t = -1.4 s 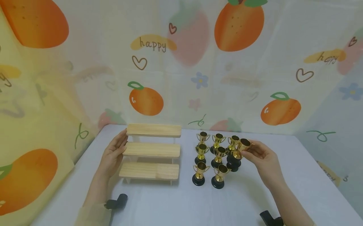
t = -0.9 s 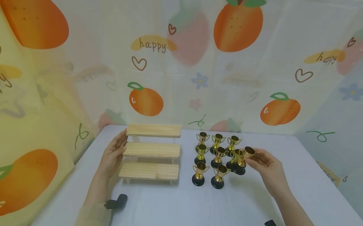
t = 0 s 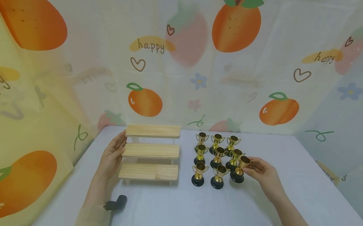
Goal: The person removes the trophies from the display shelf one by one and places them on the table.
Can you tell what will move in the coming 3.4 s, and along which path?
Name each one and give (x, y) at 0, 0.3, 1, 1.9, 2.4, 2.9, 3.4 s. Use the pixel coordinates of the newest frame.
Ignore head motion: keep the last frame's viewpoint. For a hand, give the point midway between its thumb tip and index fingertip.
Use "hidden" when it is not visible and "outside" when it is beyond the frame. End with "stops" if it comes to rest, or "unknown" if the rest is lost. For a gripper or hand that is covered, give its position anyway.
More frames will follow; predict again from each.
small gold trophy with black base: (240, 169) (240, 172) (238, 176) stops
right hand: (239, 164) (239, 167) (237, 170) (236, 170) (236, 171) (237, 171) (237, 167)

